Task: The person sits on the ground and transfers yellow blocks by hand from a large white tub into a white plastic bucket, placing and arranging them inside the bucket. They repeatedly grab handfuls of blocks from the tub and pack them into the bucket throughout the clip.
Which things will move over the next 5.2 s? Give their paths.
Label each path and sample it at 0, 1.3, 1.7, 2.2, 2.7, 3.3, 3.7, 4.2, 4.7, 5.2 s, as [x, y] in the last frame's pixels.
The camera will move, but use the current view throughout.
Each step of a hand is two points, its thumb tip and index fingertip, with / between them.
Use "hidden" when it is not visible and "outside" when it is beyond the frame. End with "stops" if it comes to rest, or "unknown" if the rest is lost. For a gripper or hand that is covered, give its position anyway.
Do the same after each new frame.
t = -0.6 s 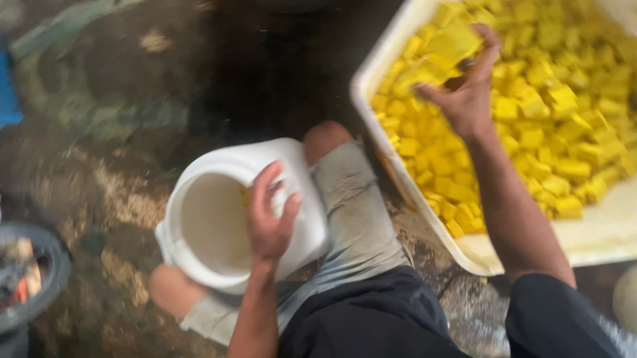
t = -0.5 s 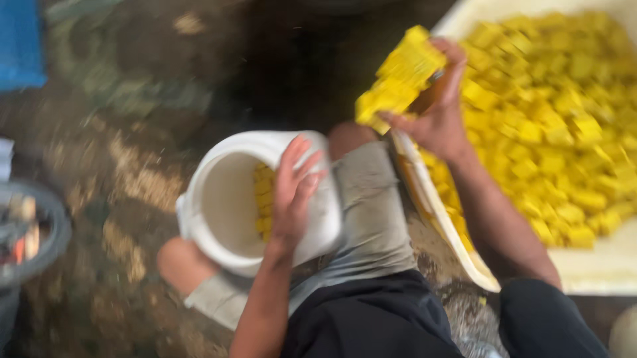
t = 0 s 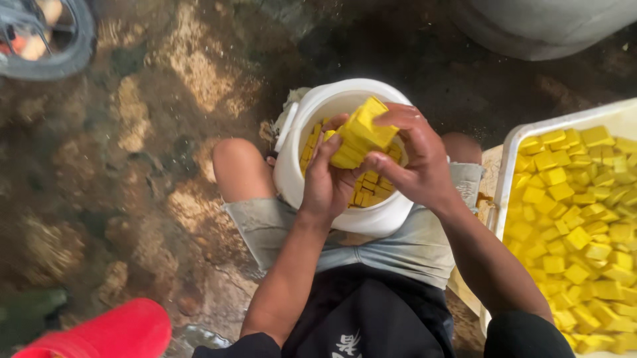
white plastic bucket: [346, 159] [346, 159] [346, 159] [353, 155] [357, 154] [354, 147] [353, 148] [347, 163] [341, 160] [369, 164]
stack of yellow blocks: [360, 133] [351, 145] [354, 139] [348, 155] hidden hidden hidden hidden hidden hidden
left hand: [333, 135]/[347, 117] [314, 139]/[335, 116] [309, 138]/[336, 114] [276, 157]/[282, 143] [289, 169]/[290, 158] [296, 169]/[295, 156] [294, 164]/[295, 153] [281, 177]/[280, 167] [331, 171]/[320, 154] [404, 179]/[410, 154]
right hand: [367, 162]/[381, 126] [349, 170]/[372, 131] [352, 175]/[372, 127] [361, 179]/[336, 139] [360, 186]/[348, 182] [368, 193]/[361, 189] [366, 192]/[362, 189] [321, 174]/[322, 171] [512, 260]/[519, 254] [546, 318]/[556, 314]

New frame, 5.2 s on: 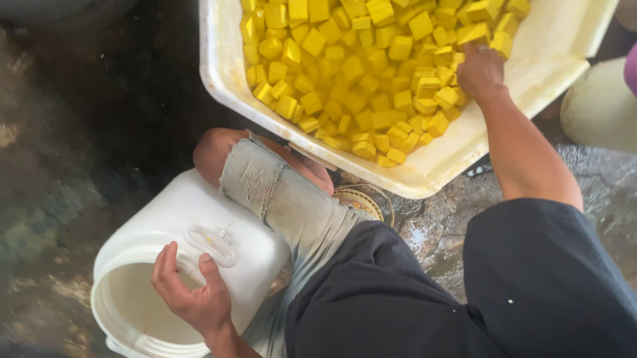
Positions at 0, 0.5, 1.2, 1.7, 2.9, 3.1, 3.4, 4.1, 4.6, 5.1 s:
white plastic bucket: [189, 266] [184, 270] [179, 273] [177, 274] [176, 269] [177, 270] [175, 271] [175, 274] [174, 275] [184, 271]
stack of yellow blocks: hidden hidden hidden [444, 75] [430, 62] [431, 58] [418, 61] [396, 67] [381, 103] [379, 97]
left hand: [203, 256]/[174, 245] [206, 256]/[179, 246] [207, 257]/[181, 245] [208, 257]/[182, 244] [211, 257]/[189, 244] [213, 257]/[190, 243] [215, 257]/[192, 243] [219, 256]/[196, 243] [203, 286]/[184, 274] [152, 357]/[140, 348]
right hand: [460, 60]/[463, 43] [451, 80]/[467, 64] [438, 106]/[451, 77] [424, 81]/[463, 53] [410, 69]/[449, 38] [411, 65]/[450, 32] [407, 78]/[425, 38] [382, 91]/[396, 51] [366, 123]/[378, 72] [366, 110]/[382, 64]

